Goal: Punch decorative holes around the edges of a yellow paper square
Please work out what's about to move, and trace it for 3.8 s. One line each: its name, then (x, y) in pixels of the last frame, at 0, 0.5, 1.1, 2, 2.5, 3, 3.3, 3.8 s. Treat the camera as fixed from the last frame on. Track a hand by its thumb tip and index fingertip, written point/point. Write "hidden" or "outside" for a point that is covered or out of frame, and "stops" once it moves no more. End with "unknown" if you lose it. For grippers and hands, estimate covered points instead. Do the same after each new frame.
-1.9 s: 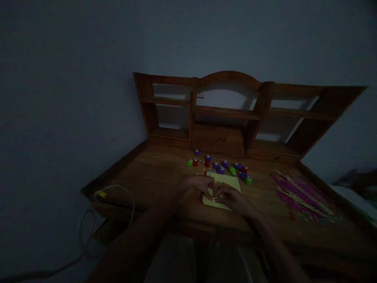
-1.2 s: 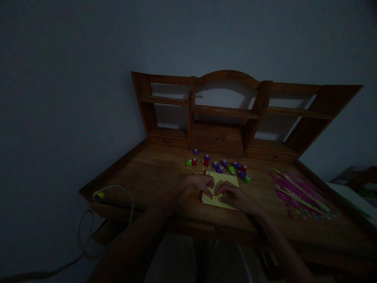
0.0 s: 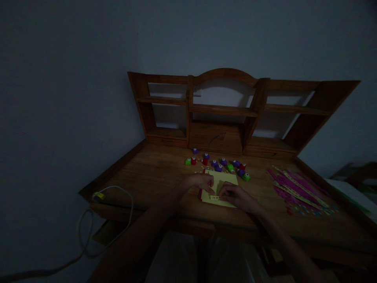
punched yellow paper strip: (216, 197) (219, 197) (218, 198) (220, 200) (220, 200) (223, 205) (223, 202) (227, 206)
right hand: (221, 198)/(221, 199) (226, 201)/(224, 196) (223, 200)/(223, 199) (228, 202)/(226, 200) (229, 200)/(228, 201) (231, 202)/(230, 200) (233, 202)/(233, 203) (236, 201)/(233, 199)

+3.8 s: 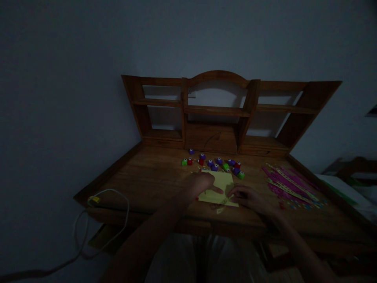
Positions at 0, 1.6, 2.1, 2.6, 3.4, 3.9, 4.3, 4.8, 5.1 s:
yellow paper square: (217, 186) (218, 187) (218, 187) (218, 186) (219, 194) (222, 211) (230, 216) stops
punched yellow paper strip: (224, 204) (248, 215) (271, 205) (293, 196) hidden hidden hidden hidden hidden
left hand: (222, 193)/(211, 185) (222, 193)/(211, 186) (214, 184)/(212, 184) (217, 197)/(217, 197) (206, 196)/(205, 196) (207, 210)/(205, 210) (206, 214)/(206, 211) (210, 219)/(209, 215) (210, 220)/(209, 223)
right hand: (233, 200)/(230, 197) (260, 207)/(259, 209) unknown

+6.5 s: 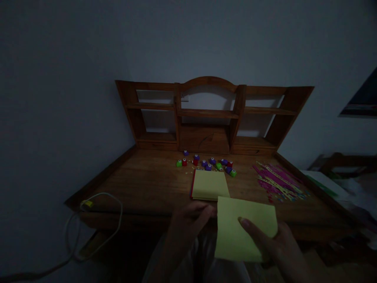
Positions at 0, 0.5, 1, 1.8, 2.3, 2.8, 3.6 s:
yellow paper square: (244, 229) (244, 231) (244, 231) (258, 239) (267, 244) (281, 245) (268, 250)
left hand: (211, 208)/(215, 213) (215, 217)/(218, 221) (213, 218)/(217, 222) (187, 203)/(187, 209) (227, 188)/(228, 191) (242, 197)/(247, 199) (233, 212)/(237, 215)

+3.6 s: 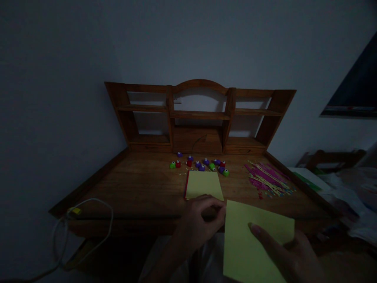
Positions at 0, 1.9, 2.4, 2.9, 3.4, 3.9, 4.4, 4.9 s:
yellow paper square: (257, 243) (265, 259) (269, 246) (272, 236) (263, 235) (262, 239) (261, 238) (275, 242)
left hand: (224, 210)/(228, 212) (223, 218)/(229, 221) (207, 196)/(211, 194) (248, 175)/(246, 172) (238, 211)/(240, 217) (234, 211)/(236, 217) (229, 212)/(233, 216) (202, 187)/(204, 188)

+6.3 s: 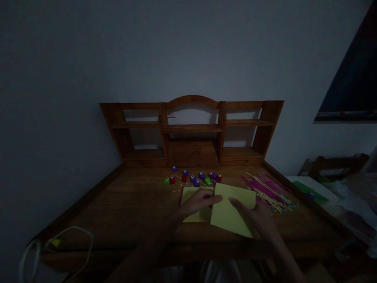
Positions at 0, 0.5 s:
yellow paper square: (233, 209) (201, 171)
right hand: (235, 199)/(235, 200) (209, 170)/(208, 174)

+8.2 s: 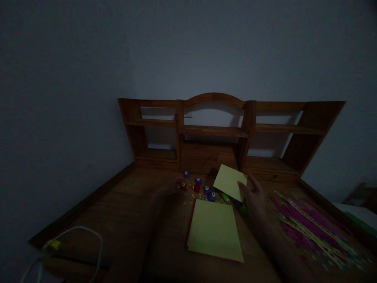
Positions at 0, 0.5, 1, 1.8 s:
yellow paper square: (230, 182) (222, 188) (221, 189) (224, 193)
green craft punch: (178, 186) (173, 176) (197, 179) (193, 181)
left hand: (188, 189)/(185, 183) (179, 179)/(172, 178) (204, 181)/(202, 178) (192, 173)/(198, 179)
right hand: (240, 182)/(249, 174) (233, 185)/(236, 176) (231, 186)/(230, 187) (231, 186)/(231, 186)

